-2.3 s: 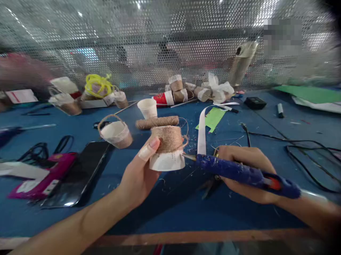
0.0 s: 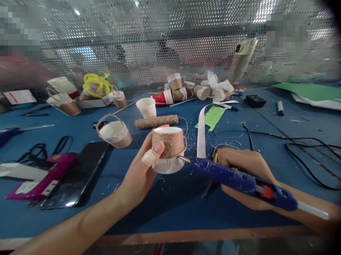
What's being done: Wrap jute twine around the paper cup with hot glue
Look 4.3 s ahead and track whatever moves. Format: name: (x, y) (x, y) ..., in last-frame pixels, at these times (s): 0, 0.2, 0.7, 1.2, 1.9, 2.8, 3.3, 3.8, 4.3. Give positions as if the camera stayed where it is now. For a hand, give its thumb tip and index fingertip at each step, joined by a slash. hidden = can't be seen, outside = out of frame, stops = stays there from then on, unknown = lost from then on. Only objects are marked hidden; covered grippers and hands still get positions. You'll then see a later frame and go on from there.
twine-wrapped paper cup: (168, 149) (165, 149) (168, 150) (166, 150) (167, 149) (182, 159) (184, 160) (178, 154) (175, 151)
blue hot glue gun: (240, 181) (238, 179) (241, 181) (238, 180) (238, 180) (233, 150) (234, 152) (244, 149) (239, 150)
left hand: (158, 140)/(169, 130) (156, 137)/(168, 132) (159, 138)/(170, 134) (158, 136)/(171, 134) (158, 133)/(172, 134) (173, 141)/(182, 138) (178, 142)/(185, 139) (178, 142)/(181, 140) (176, 141)/(177, 137)
right hand: (218, 178)/(236, 179) (218, 176)/(238, 178) (217, 178)/(237, 179) (217, 179)/(236, 181) (217, 179)/(235, 180) (203, 163)/(204, 144) (206, 160)/(211, 157) (209, 161)/(217, 156) (205, 169)/(217, 157)

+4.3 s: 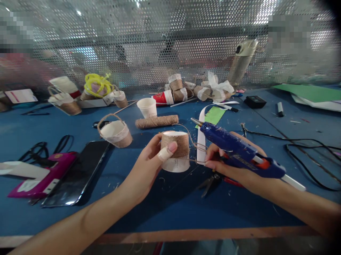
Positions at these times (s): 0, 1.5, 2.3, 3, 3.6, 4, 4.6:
twine-wrapped paper cup: (175, 151) (183, 156) (186, 156) (189, 160) (186, 163) (183, 154) (183, 165)
blue hot glue gun: (239, 149) (239, 143) (235, 144) (236, 148) (230, 153) (233, 149) (232, 148)
left hand: (176, 141)/(178, 137) (179, 145)/(183, 140) (180, 149)/(186, 140) (182, 151)/(190, 143) (183, 154)/(194, 148) (176, 144)/(189, 139) (181, 148)/(193, 148)
right hand: (205, 169)/(217, 157) (205, 158)/(220, 153) (206, 154)/(215, 147) (205, 161)/(214, 155) (202, 167)/(213, 158) (208, 158)/(213, 154) (210, 151)/(212, 147)

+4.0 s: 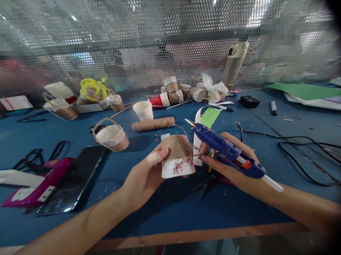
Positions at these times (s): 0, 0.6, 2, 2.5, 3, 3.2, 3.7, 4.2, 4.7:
twine-wrapped paper cup: (177, 156) (179, 167) (160, 153) stops
blue hot glue gun: (226, 149) (225, 148) (230, 178) (227, 177) (228, 179) (226, 175) (226, 177) (226, 175) (225, 173)
left hand: (170, 146)/(183, 141) (176, 150)/(188, 150) (158, 142)/(160, 130) (157, 142)/(164, 137) (161, 142)/(164, 138) (157, 139)/(164, 134) (157, 139)/(166, 133) (156, 136)/(167, 136) (153, 134)/(166, 135)
right hand: (202, 160)/(207, 155) (204, 152)/(206, 148) (213, 176)/(225, 179) (213, 173)/(225, 177) (211, 177)/(224, 179) (212, 174)/(224, 177) (212, 175)/(225, 178) (211, 174)/(224, 178) (210, 172)/(223, 176)

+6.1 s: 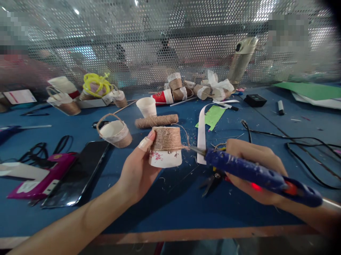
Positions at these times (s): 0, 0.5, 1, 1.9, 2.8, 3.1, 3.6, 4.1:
twine-wrapped paper cup: (166, 147) (180, 157) (175, 151) (177, 151) (183, 155) (184, 155) (186, 156) (186, 158)
blue hot glue gun: (257, 174) (232, 149) (241, 151) (236, 142) (232, 140) (232, 140) (232, 142) (228, 144)
left hand: (156, 129)/(171, 131) (173, 140)/(186, 141) (171, 137)/(178, 139) (170, 138)/(177, 141) (171, 140)/(180, 138) (170, 141)/(181, 139) (174, 144)/(185, 140) (175, 147)/(185, 140)
right hand: (224, 166)/(237, 175) (202, 163)/(205, 151) (204, 166)/(215, 163) (205, 157)/(214, 156) (204, 157)/(215, 156) (205, 159)/(214, 154) (204, 157)/(217, 157) (202, 161)/(208, 155)

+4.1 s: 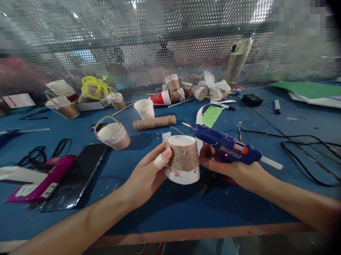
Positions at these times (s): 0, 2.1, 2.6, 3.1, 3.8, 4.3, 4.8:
twine-wrapped paper cup: (183, 159) (185, 153) (184, 153) (187, 154) (175, 160) (181, 200) (163, 229)
blue hot glue gun: (224, 145) (220, 156) (219, 156) (224, 159) (219, 156) (229, 138) (195, 143)
right hand: (198, 161)/(204, 156) (197, 170)/(200, 150) (197, 171)/(195, 140) (199, 170)/(201, 146) (198, 177)/(197, 142) (198, 158)/(202, 138) (182, 168)/(182, 152)

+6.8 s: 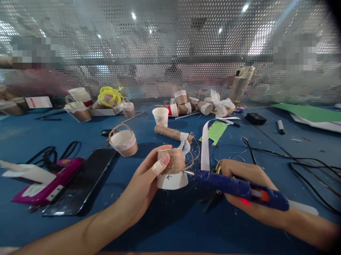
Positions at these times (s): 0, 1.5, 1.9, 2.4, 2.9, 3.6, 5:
twine-wrapped paper cup: (172, 169) (171, 171) (169, 169) (169, 168) (185, 176) (182, 167) (187, 172)
blue hot glue gun: (237, 188) (238, 193) (235, 190) (245, 189) (226, 171) (230, 161) (230, 156)
left hand: (171, 153)/(171, 150) (167, 151)/(172, 147) (161, 148)/(171, 147) (160, 149)/(171, 147) (179, 157)/(183, 154) (177, 151)/(178, 151) (178, 158)/(180, 152)
right hand: (224, 190)/(237, 192) (224, 191)/(240, 197) (223, 190)/(239, 195) (227, 190)/(243, 194) (204, 179)/(206, 171) (206, 173)/(209, 169) (208, 171)/(215, 176)

